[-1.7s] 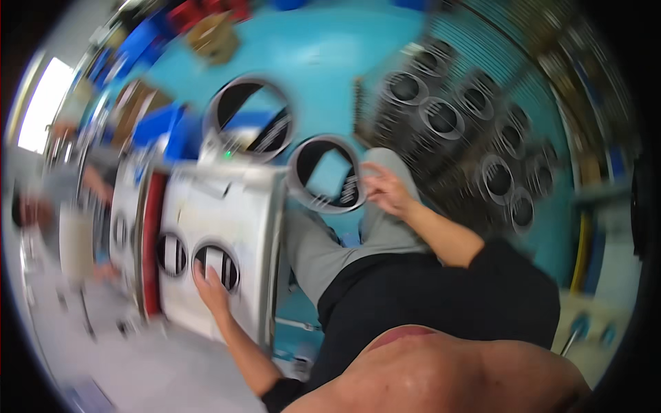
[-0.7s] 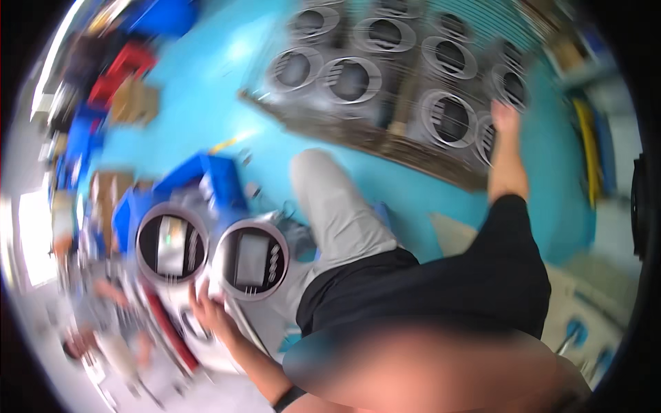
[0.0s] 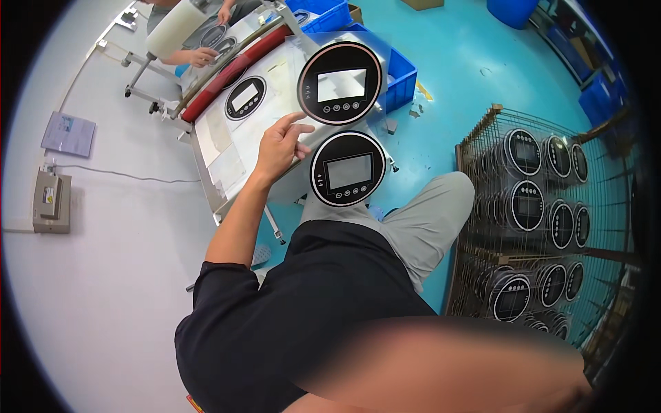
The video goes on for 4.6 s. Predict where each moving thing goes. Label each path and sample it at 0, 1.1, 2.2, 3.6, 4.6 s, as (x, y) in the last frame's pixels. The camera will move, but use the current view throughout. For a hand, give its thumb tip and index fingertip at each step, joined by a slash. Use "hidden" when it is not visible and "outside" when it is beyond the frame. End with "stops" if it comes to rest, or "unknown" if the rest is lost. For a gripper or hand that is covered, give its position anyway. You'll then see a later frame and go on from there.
clear sheet with two black round panels: (344, 128) (275, 142) (265, 127) (234, 78) (234, 78)
clear sheet with two black round panels: hidden (516, 87) (502, 87) (434, 84) (316, 110)
left hand: (297, 125)/(304, 117) (245, 157)/(244, 150) (246, 148)/(242, 138) (271, 127)/(272, 118) (277, 126)/(280, 116)
right hand: (535, 337)/(530, 345) (490, 176)/(496, 164) (485, 181)/(494, 166) (444, 179)/(451, 164) (495, 295)/(500, 295)

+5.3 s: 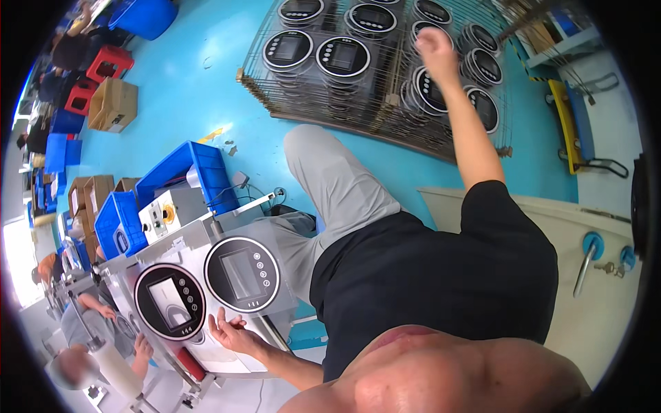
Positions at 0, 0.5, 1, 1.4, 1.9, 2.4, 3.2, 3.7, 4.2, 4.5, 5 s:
clear sheet with two black round panels: (206, 289) (228, 311) (234, 305) (225, 315) (216, 311) (203, 314) (168, 325) stops
clear sheet with two black round panels: hidden (348, 60) (372, 64) (376, 52) (379, 49) (381, 46) (357, 78) (362, 83) (205, 234) (207, 250) (202, 308)
left hand: (219, 320)/(212, 313) (245, 337)/(239, 331) (252, 327)/(246, 319) (246, 326)/(231, 330) (231, 325)/(218, 327) (220, 329)/(208, 331) (214, 245)/(200, 236) (317, 88)/(321, 86) (180, 274)/(175, 266) (189, 293)/(187, 284) (207, 315)/(206, 305)
right hand: (419, 40)/(422, 33) (373, 54)/(374, 56) outside outside outside outside outside outside outside (456, 112)/(452, 115) (460, 96)/(454, 99)

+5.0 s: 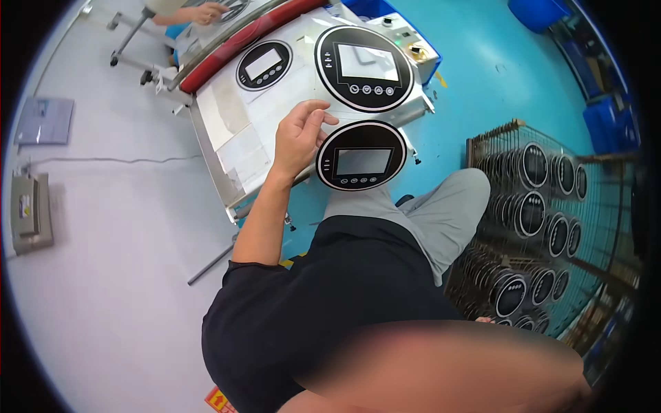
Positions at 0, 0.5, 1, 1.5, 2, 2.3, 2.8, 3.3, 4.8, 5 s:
clear sheet with two black round panels: (362, 117) (320, 113) (309, 119) (296, 111) (291, 101) (288, 92) (282, 87) (256, 48) stops
clear sheet with two black round panels: hidden hidden (544, 240) (538, 233) (540, 230) (542, 230) (540, 232) (474, 180) (403, 148) (388, 143)
left hand: (319, 111)/(328, 107) (280, 122)/(288, 116) (289, 154)/(280, 134) (277, 145)/(269, 127) (271, 134)/(263, 116) (266, 124)/(259, 108) (261, 116)/(254, 100) (354, 123)/(360, 113) (356, 134)/(362, 125) (339, 134)/(342, 124)
right hand: (499, 316)/(496, 311) (502, 306)/(502, 299) (537, 247)/(538, 240) (526, 245)/(533, 239) (527, 247)/(532, 240) (528, 248)/(533, 240) (525, 249)/(530, 242) (482, 204)/(484, 194) (554, 267)/(550, 260) (540, 272)/(541, 263)

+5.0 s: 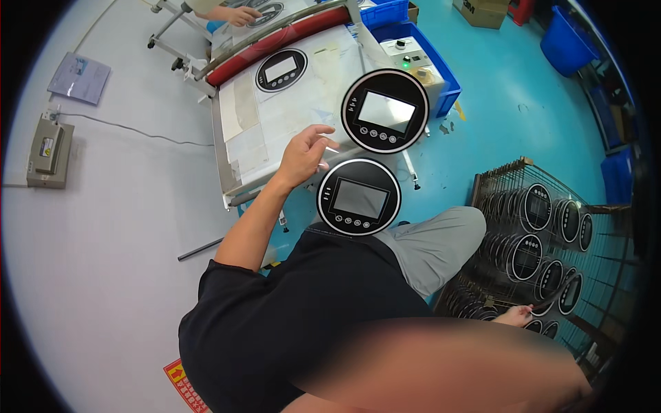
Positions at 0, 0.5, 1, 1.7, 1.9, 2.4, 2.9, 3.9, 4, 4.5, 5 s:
clear sheet with two black round panels: (371, 156) (311, 140) (303, 134) (297, 115) (306, 123) (293, 99) (279, 87) (268, 54) stops
clear sheet with two black round panels: (555, 294) (562, 210) (558, 181) (552, 173) (552, 177) (547, 177) (512, 154) (405, 150) (393, 148) (378, 143) (360, 137)
left hand: (325, 141)/(331, 133) (269, 149)/(272, 141) (277, 156)/(272, 137) (269, 135)/(264, 119) (273, 135)/(270, 118) (264, 118)/(261, 103) (265, 106)/(263, 94) (358, 136)/(362, 129) (345, 137)/(351, 130) (330, 136)/(334, 129) (309, 139)/(314, 131)
right hand: (526, 315)/(529, 305) (517, 257)/(531, 250) (521, 244)/(532, 235) (517, 238)/(528, 228) (515, 241)/(528, 231) (511, 242)/(525, 232) (485, 229)/(501, 219) (559, 250)/(559, 244) (559, 240)/(556, 237) (561, 228)/(556, 229) (546, 236)/(540, 238)

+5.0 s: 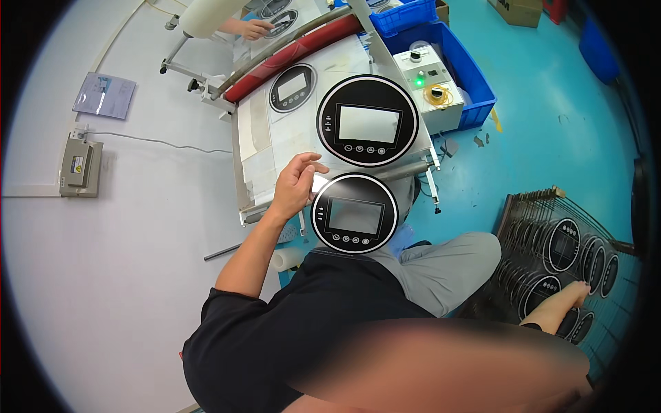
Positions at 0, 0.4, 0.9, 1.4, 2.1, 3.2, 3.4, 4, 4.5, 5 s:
clear sheet with two black round panels: (360, 169) (337, 164) (334, 158) (330, 138) (327, 121) (301, 75) stops
clear sheet with two black round panels: (585, 260) (593, 301) (590, 307) (596, 281) (589, 284) (401, 208) (410, 185) (407, 186) (384, 185) (333, 164)
clear sheet with two black round panels: hidden hidden hidden hidden hidden hidden hidden hidden (527, 397) (550, 367)
left hand: (313, 167)/(320, 158) (293, 170)/(299, 162) (294, 176)/(289, 156) (294, 161)/(290, 142) (293, 143)/(287, 125) (356, 178)/(373, 169) (360, 173)/(375, 161) (357, 176)/(370, 168) (344, 170)/(358, 160) (312, 165)/(323, 154)
right hand: (582, 286)/(577, 286) (568, 319)/(562, 335) (555, 342)/(563, 343) (557, 335)/(568, 335) (550, 339)/(560, 338) (420, 283)/(433, 267) (453, 312)/(472, 299) (505, 393)/(507, 394) (507, 403)/(500, 406) (502, 369)/(508, 364)

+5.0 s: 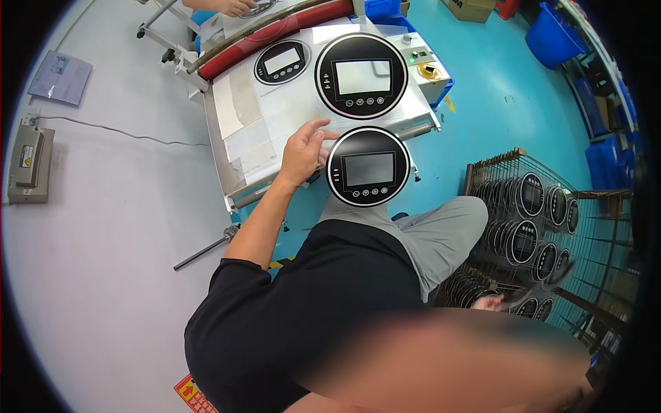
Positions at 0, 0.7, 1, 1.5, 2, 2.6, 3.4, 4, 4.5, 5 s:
clear sheet with two black round panels: (365, 123) (311, 122) (306, 118) (301, 110) (298, 97) (289, 84) (282, 60) stops
clear sheet with two black round panels: (540, 287) (538, 170) (536, 173) (530, 168) (531, 172) (518, 160) (475, 172) (443, 125) (455, 154) (409, 136)
left hand: (321, 133)/(328, 122) (288, 148)/(279, 124) (288, 150)/(282, 130) (280, 140)/(275, 120) (276, 124)/(271, 106) (262, 109)/(261, 92) (439, 153)/(449, 142) (419, 127)/(424, 120) (421, 143)/(425, 130) (364, 132)/(370, 120)
right hand: (499, 304)/(501, 298) (511, 229)/(507, 219) (508, 232)/(508, 224) (507, 230)/(508, 222) (502, 234)/(511, 227) (487, 225)/(497, 219) (467, 245)/(477, 234) (504, 342)/(504, 339) (493, 358)/(492, 364) (500, 350)/(497, 355)

